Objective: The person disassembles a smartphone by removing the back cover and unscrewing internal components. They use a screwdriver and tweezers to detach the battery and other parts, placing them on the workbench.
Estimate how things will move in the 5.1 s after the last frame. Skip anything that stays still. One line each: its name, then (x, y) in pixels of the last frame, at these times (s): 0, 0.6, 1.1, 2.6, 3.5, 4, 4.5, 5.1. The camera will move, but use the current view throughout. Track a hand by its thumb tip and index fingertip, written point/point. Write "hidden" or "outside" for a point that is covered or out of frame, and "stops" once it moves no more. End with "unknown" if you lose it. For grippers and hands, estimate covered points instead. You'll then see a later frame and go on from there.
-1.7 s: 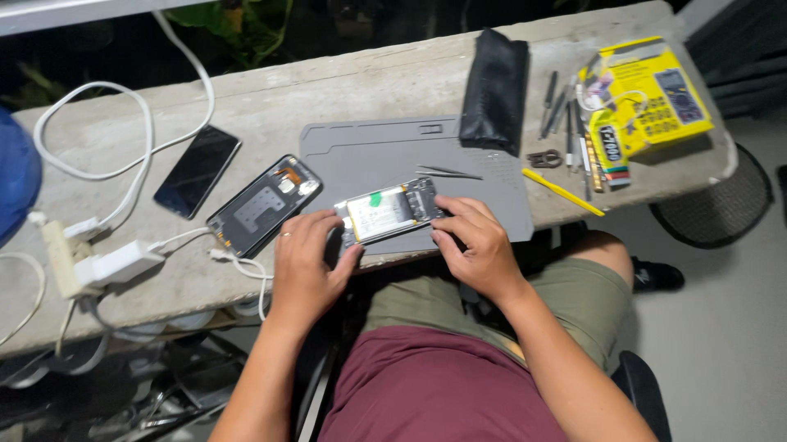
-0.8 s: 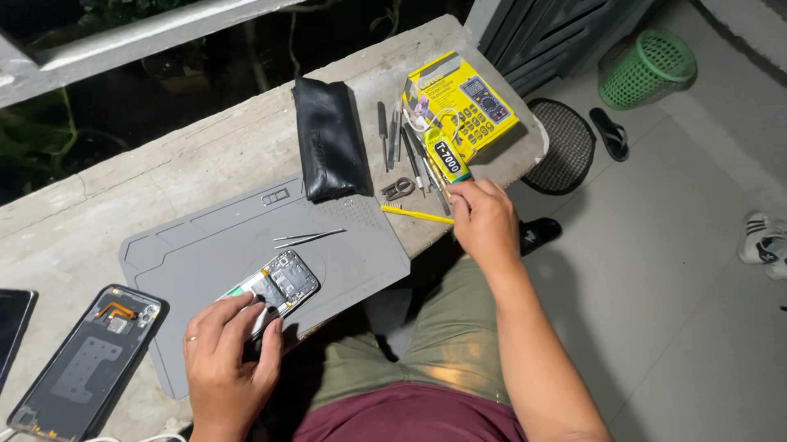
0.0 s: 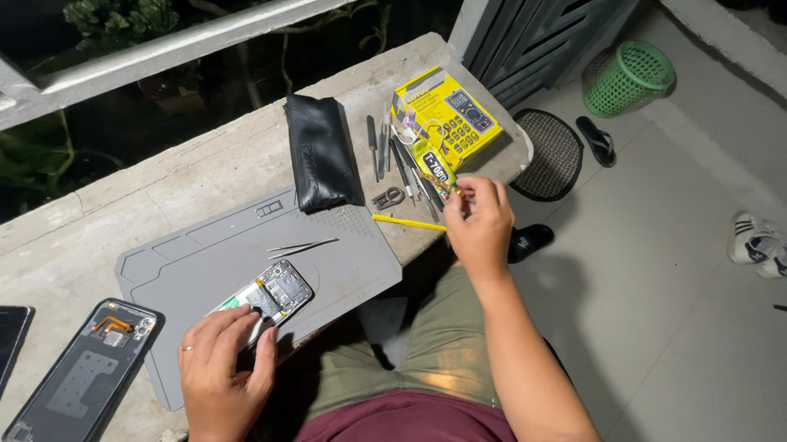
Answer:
opened smartphone with exposed battery: (255, 307) (240, 318) (240, 318) (240, 318) (254, 313) stops
gold precision screwdriver: (450, 188) (450, 181) (443, 178) (314, 243) (294, 261) (295, 269) (294, 275) (261, 309)
left hand: (268, 327)/(257, 319) (368, 248)/(363, 221) (433, 188)/(435, 180) (306, 252)/(309, 249) (247, 345)/(215, 308) (257, 340)/(255, 311) stops
right hand: (460, 199)/(460, 185) (461, 175)/(459, 168) (454, 177)/(456, 170) (316, 244)/(323, 209) (296, 267)/(322, 209) (297, 275)/(318, 222) (296, 283)/(314, 231) (267, 322)/(263, 301)

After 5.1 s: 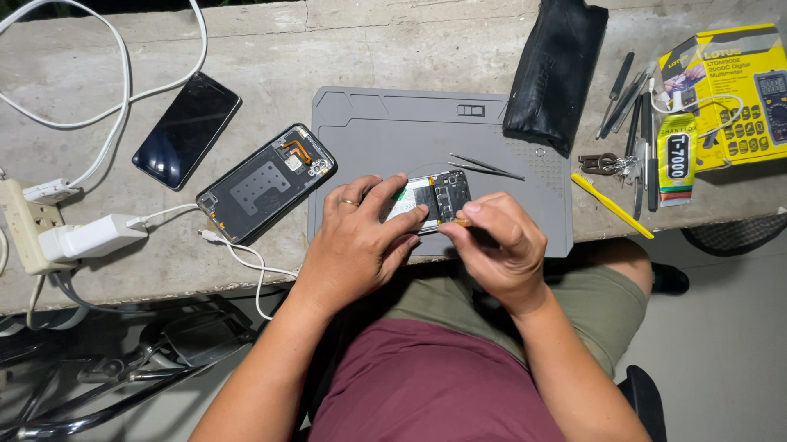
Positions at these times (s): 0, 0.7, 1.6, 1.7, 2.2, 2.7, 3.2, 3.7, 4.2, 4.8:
gold precision screwdriver: (467, 220) (499, 209) (494, 225) (491, 225) (462, 269) (466, 273) (466, 273) (470, 259) (480, 261) (479, 258)
left hand: (416, 237)/(425, 211) (415, 235)/(425, 211) (415, 236)/(422, 224) (414, 233)/(424, 218) (414, 230)/(409, 196) (412, 235)/(413, 198) (412, 236)/(413, 197) (414, 236)/(415, 199) (414, 238)/(418, 200) (430, 248)/(436, 199)
right hand: (442, 229)/(463, 210) (481, 217)/(529, 183) (478, 233)/(532, 217) (479, 234)/(529, 221) (456, 269)/(449, 261) (450, 271)/(447, 270) (450, 270)/(449, 268) (456, 259)/(453, 255) (464, 251)/(463, 248) (464, 250)/(464, 247)

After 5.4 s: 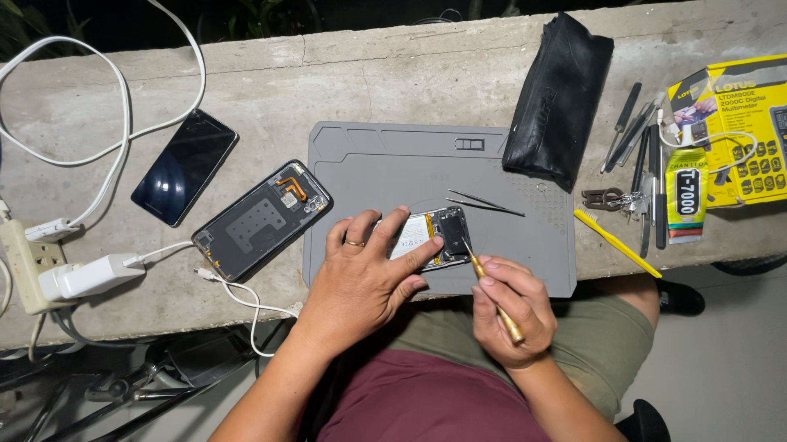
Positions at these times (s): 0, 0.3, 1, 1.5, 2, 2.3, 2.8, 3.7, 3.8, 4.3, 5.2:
gold precision screwdriver: (494, 296) (501, 289) (495, 267) (485, 267) (446, 266) (479, 252) (506, 254) (498, 256) stops
left hand: (427, 280)/(440, 242) (427, 282)/(439, 244) (422, 275)/(426, 245) (421, 274)/(427, 246) (420, 274)/(426, 246) (419, 276)/(426, 246) (419, 272)/(409, 218) (420, 272)/(404, 209) (420, 269)/(415, 221) (420, 268)/(431, 252) (420, 269)/(427, 255)
right hand: (478, 290)/(484, 281) (488, 278)/(494, 271) (486, 271)/(549, 243) (477, 270)/(522, 245) (440, 266)/(445, 253) (464, 259)/(484, 232) (491, 259)/(547, 221) (484, 264)/(537, 234) (485, 261)/(538, 231) (483, 256)/(537, 227) (482, 259)/(532, 230)

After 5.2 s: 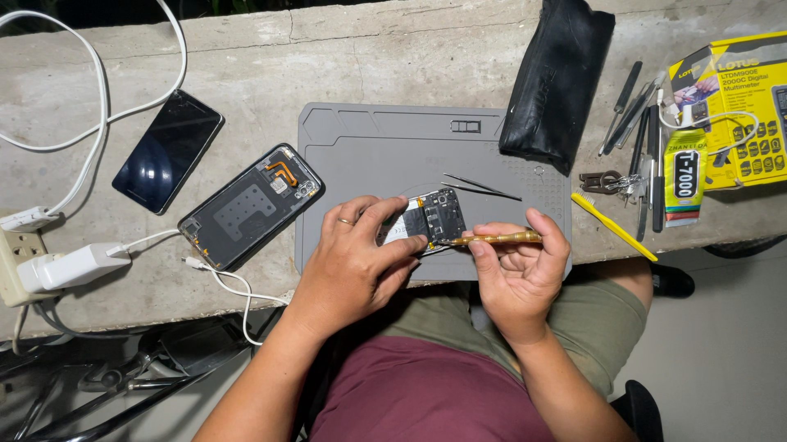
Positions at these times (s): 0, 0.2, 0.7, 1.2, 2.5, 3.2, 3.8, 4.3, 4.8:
opened smartphone with exposed battery: (406, 226) (407, 226) (408, 227) (407, 227) (401, 236) (389, 239) stops
gold precision screwdriver: (493, 238) (491, 236) (497, 240) (491, 240) (443, 248) hidden hidden hidden hidden
left hand: (416, 257)/(423, 242) (417, 259)/(424, 245) (415, 256)/(435, 238) (414, 255)/(432, 237) (415, 257)/(434, 241) (455, 249)/(448, 260) (450, 257)/(450, 257) (445, 248)/(436, 244) (445, 247)/(437, 239)
right hand: (478, 246)/(530, 216) (475, 244)/(529, 214) (481, 245)/(533, 216) (478, 245)/(530, 215) (442, 240)/(442, 227) (446, 246)/(440, 235) (438, 255)/(435, 234) (437, 251)/(426, 237) (437, 245)/(424, 228)

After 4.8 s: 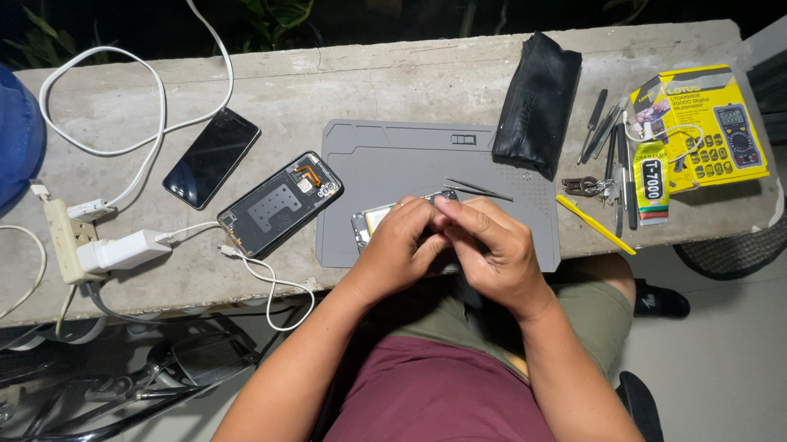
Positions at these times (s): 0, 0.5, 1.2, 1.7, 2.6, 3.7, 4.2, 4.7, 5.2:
opened smartphone with exposed battery: (396, 220) (396, 220) (396, 220) (396, 220) (421, 223) (434, 223) stops
gold precision screwdriver: hidden hidden hidden hidden (469, 222) (528, 226) (531, 213) (535, 199) (535, 199)
dark metal tweezers: (478, 190) (478, 190) (478, 190) (478, 190) (478, 190) (478, 190) (478, 190) (476, 178) (484, 234)
left hand: (450, 236)/(443, 230) (451, 241)/(447, 236) (457, 239)/(449, 236) (454, 239)/(444, 232) (427, 237)/(430, 230) (439, 242)/(439, 232) stops
right hand: (444, 224)/(434, 204) (447, 237)/(445, 215) (454, 229)/(452, 202) (453, 230)/(457, 203) (455, 228)/(470, 195) (526, 223)/(534, 221) (483, 199)/(481, 197) (479, 176)/(481, 174) (493, 233)/(484, 218)

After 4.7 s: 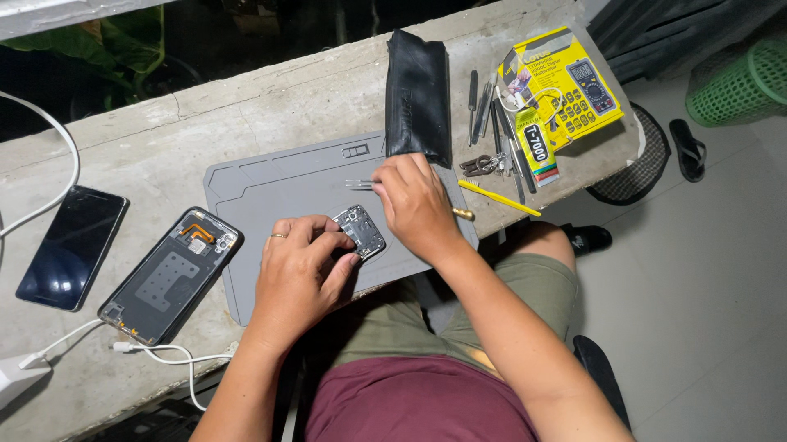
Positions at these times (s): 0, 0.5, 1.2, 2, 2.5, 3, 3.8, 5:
opened smartphone with exposed battery: (339, 244) (335, 245) (326, 251) (327, 251) (325, 250) (323, 257) (320, 249) (330, 247)
gold precision screwdriver: (440, 204) (440, 204) (440, 204) (440, 204) (440, 204) (440, 204) (440, 204) (419, 200)
dark metal tweezers: (373, 185) (391, 240) (362, 259) (361, 257) (365, 240) (301, 179) (305, 179) (330, 180)
left hand: (352, 257)/(347, 249) (350, 256)/(346, 249) (344, 250)/(340, 246) (344, 250)/(340, 246) (343, 250)/(339, 246) (341, 252)/(338, 248) (341, 254)/(338, 250) (339, 256)/(334, 240)
right hand: (374, 182)/(377, 179) (402, 236)/(387, 224) (381, 252)/(372, 257) (375, 247)/(369, 254) (372, 234)/(365, 237) (302, 177)/(293, 177) (314, 178)/(305, 179) (413, 202)/(422, 192)

